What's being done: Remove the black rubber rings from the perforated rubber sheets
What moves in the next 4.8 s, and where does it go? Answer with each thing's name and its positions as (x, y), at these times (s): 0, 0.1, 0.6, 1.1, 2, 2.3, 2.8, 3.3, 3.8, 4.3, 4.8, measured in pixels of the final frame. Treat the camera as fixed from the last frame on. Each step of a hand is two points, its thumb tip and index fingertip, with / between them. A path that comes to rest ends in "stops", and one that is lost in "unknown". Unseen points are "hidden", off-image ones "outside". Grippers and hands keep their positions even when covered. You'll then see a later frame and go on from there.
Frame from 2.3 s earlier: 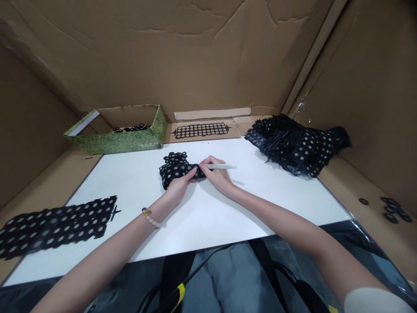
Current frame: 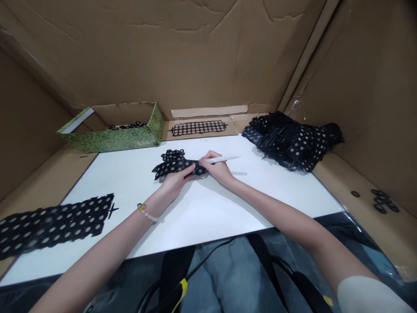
white pen-shaped tool: (221, 159) (220, 160) (221, 160) (217, 164) (222, 158) (221, 158) (215, 165) (213, 163) (222, 157) (221, 159) (219, 162)
left hand: (194, 167)/(193, 165) (194, 167)/(194, 165) (196, 166)/(195, 165) (196, 166)/(195, 166) (193, 168)/(191, 165) (193, 167)/(191, 165) (193, 167)/(192, 166) (194, 167)/(193, 166) (188, 160)/(187, 160) (194, 164)/(192, 163) (194, 165)/(193, 165)

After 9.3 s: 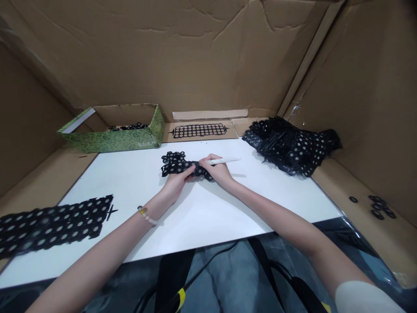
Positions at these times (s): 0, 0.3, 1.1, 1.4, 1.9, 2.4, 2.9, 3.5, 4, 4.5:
white pen-shaped tool: (222, 161) (222, 162) (217, 166) (216, 166) (217, 166) (214, 167) (213, 169) (220, 162) (217, 164) (215, 165)
left hand: (196, 167)/(194, 165) (193, 164)/(192, 165) (197, 167)/(193, 170) (197, 167)/(193, 170) (198, 167)/(194, 170) (196, 168)/(188, 173) (196, 167)/(191, 170) stops

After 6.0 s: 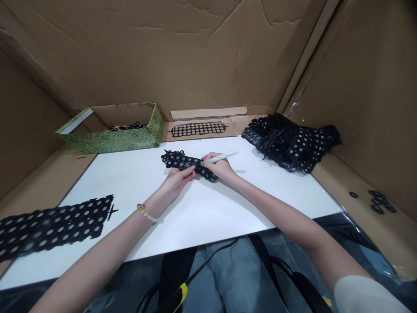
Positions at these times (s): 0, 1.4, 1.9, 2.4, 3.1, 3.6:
white pen-shaped tool: (221, 157) (219, 159) (217, 163) (213, 166) (219, 160) (218, 162)

